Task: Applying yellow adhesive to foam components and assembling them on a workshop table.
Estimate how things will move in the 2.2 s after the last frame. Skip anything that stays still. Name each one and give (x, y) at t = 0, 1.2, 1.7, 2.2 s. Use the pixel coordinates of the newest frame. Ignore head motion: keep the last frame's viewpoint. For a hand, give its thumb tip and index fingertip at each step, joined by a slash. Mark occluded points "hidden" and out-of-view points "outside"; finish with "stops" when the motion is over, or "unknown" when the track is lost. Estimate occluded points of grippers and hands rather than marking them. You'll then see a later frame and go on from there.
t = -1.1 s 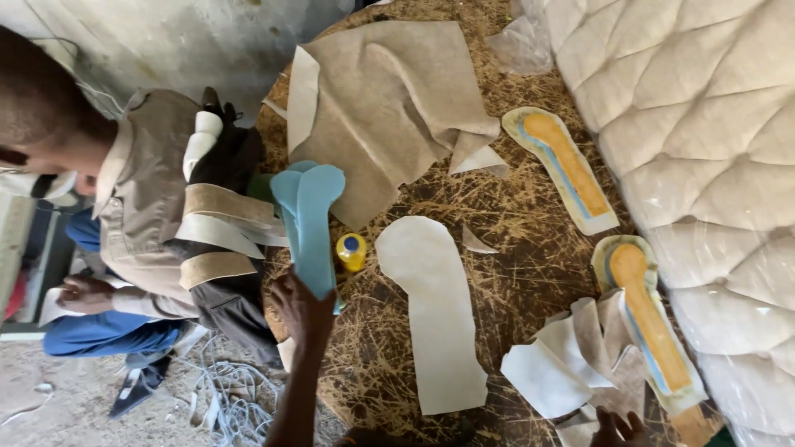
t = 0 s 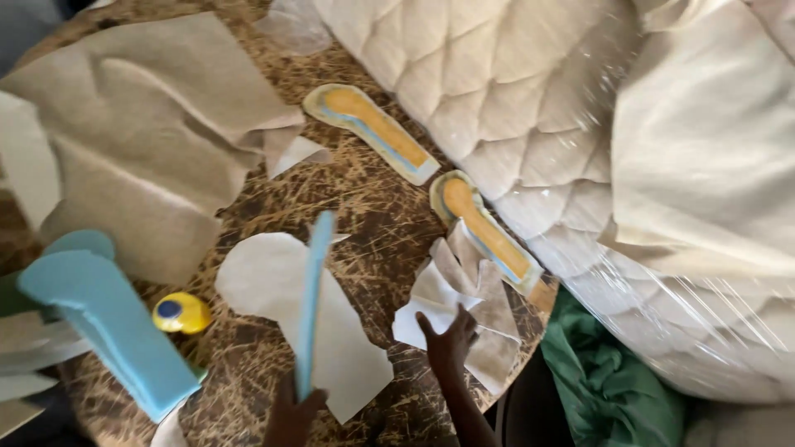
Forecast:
light blue foam piece: (312, 304) (369, 255) stops
white and taupe fabric cutout: (435, 304) (458, 352) (365, 345) (284, 339)
jagged taupe fabric offcut: (489, 317) (489, 317) (484, 321) (561, 317)
left hand: (324, 384)/(304, 374) (442, 395)/(413, 299) unknown
right hand: (416, 316)/(452, 308) (468, 355)/(466, 313) (519, 319)/(519, 319) (628, 291)/(609, 276)

